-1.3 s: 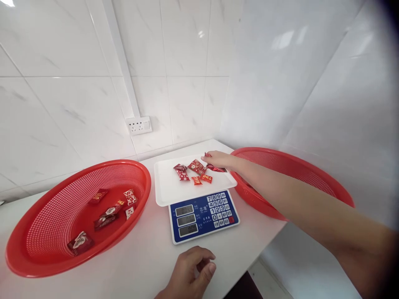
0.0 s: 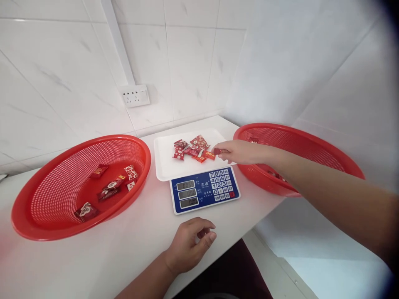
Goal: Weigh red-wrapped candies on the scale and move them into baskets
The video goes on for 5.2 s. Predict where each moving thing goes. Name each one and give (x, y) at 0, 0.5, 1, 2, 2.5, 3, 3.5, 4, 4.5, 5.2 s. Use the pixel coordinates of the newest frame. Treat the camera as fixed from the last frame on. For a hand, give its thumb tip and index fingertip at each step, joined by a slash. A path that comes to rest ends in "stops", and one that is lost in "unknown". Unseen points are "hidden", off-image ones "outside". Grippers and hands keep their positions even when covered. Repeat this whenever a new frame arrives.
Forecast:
dark red candy with gold print: (219, 151) (196, 153) (191, 160) stops
right hand: (219, 157)/(211, 154) (196, 158)/(188, 154) (218, 148)/(212, 145) (205, 156)/(194, 154) (212, 157)/(209, 154) unknown

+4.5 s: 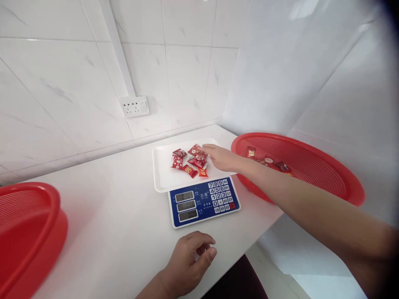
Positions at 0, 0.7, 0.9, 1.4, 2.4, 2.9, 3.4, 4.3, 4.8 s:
red candy with white spots: (178, 163) (178, 163) (178, 163) (178, 163) (178, 163) (178, 163) (178, 163) (177, 155) (169, 147)
red plastic basket: (25, 241) (25, 241) (25, 241) (25, 241) (25, 241) outside (48, 225) (64, 214) (64, 214)
left hand: (214, 249)/(216, 245) (214, 248)/(217, 246) (214, 247)/(216, 246) (213, 247)/(215, 243) (192, 235)/(192, 218) (85, 239)/(80, 213) (125, 220)/(123, 196) (180, 158)/(179, 153) (170, 154)/(168, 151)
right hand: (212, 157)/(196, 150) (204, 167)/(195, 159) (204, 166)/(196, 158) (197, 171)/(189, 156) (220, 235)/(230, 247) stops

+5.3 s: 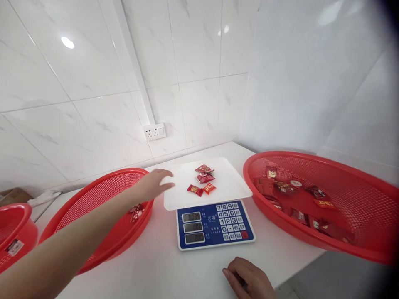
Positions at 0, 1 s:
left hand: (174, 183)/(173, 177) (160, 187)/(157, 184)

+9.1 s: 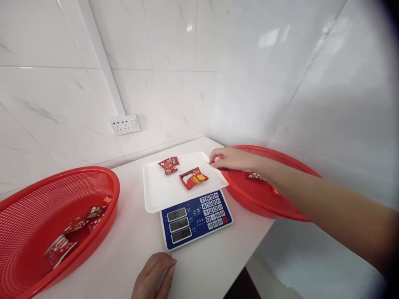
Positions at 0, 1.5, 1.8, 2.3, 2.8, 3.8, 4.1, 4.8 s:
red candy packet with pale lettering: hidden (169, 189) (169, 189) (169, 189) (169, 189) (169, 189) (177, 192) (176, 181)
right hand: (214, 167)/(212, 165) (169, 179)/(167, 169) (202, 179)/(195, 168) (227, 193)/(217, 186) (213, 195)/(208, 191) (172, 214)/(163, 196) (174, 206)/(171, 199) (186, 188)/(173, 187)

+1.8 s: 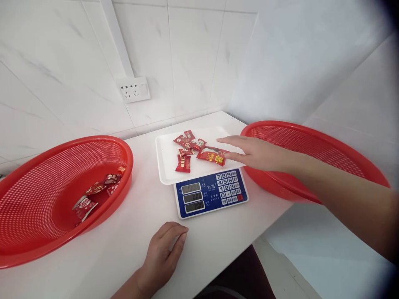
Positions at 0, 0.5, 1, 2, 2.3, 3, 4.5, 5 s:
red candy packet with pale lettering: (183, 164) (183, 164) (183, 164) (183, 164) (191, 166) (191, 155) (227, 232) (239, 233)
left hand: (183, 235)/(189, 234) (184, 233)/(190, 233) (184, 234)/(190, 233) (183, 237)/(189, 235) (183, 238)/(189, 236) (183, 237)/(189, 235) (200, 188)/(201, 185) (185, 147)/(185, 141)
right hand: (223, 154)/(214, 142) (251, 171)/(238, 163) (235, 172)/(227, 167) (187, 187)/(177, 169) (189, 180)/(186, 173) (203, 163)/(189, 161) (231, 241)/(215, 235) unknown

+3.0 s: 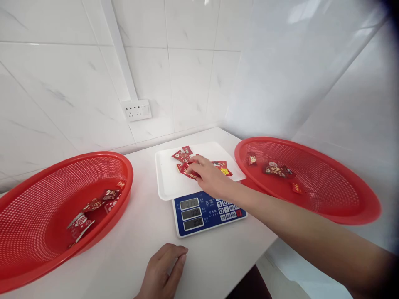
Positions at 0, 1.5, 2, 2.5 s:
red candy packet with pale lettering: (189, 170) (226, 251) (239, 251) (252, 251)
red patterned candy packet: (181, 156) (181, 156) (181, 158) (200, 192)
left hand: (182, 258)/(188, 255) (198, 204)/(199, 201) (184, 162)/(184, 156) (193, 198)/(203, 186)
right hand: (201, 178)/(187, 176) (230, 260)/(214, 254) unknown

